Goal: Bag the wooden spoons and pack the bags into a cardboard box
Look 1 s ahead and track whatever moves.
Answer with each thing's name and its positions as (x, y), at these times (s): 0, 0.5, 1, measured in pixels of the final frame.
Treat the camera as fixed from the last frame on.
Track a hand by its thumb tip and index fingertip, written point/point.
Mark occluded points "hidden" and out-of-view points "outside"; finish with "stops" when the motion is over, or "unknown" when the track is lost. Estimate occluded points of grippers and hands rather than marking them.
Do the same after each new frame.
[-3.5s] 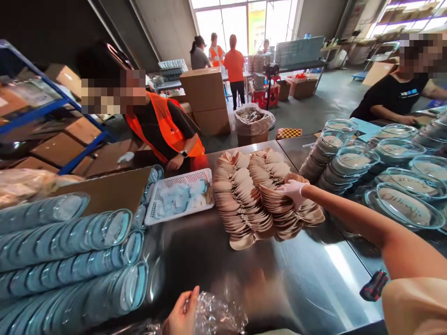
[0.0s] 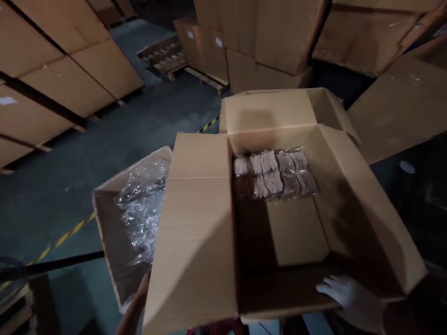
open cardboard box: (276, 219) (279, 214) (308, 204)
crumpled clear plastic bag: hidden (138, 295) (243, 288)
right hand: (345, 303)/(318, 292) (342, 314)/(315, 297) (388, 272)/(368, 265)

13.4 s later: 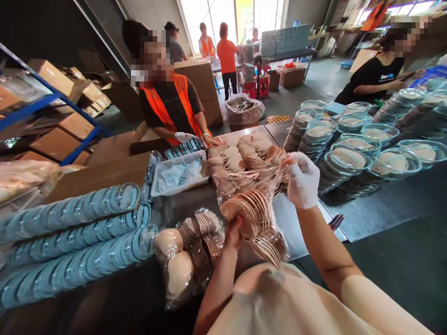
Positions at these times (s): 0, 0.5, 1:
clear bag of beige pieces: (253, 219) (248, 209) (250, 221)
left hand: (240, 214)/(238, 208) (244, 220)/(236, 214) (253, 237)/(230, 209)
right hand: (285, 157)/(283, 163) (290, 165)/(285, 171) (277, 191)/(273, 202)

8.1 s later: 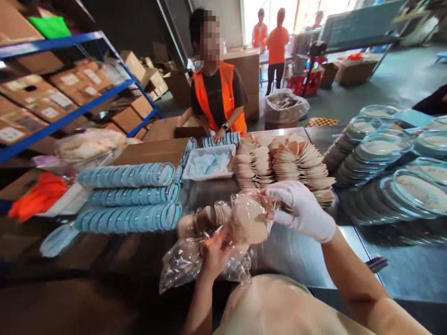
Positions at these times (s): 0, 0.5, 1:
clear bag of beige pieces: (248, 221) (265, 216) (278, 239)
empty clear plastic bag: (183, 263) (191, 264) (193, 250)
left hand: (231, 240)/(231, 229) (244, 240)/(245, 225) (253, 244)/(254, 230)
right hand: (266, 214)/(263, 193) (308, 193)/(304, 193) (280, 206)/(277, 206)

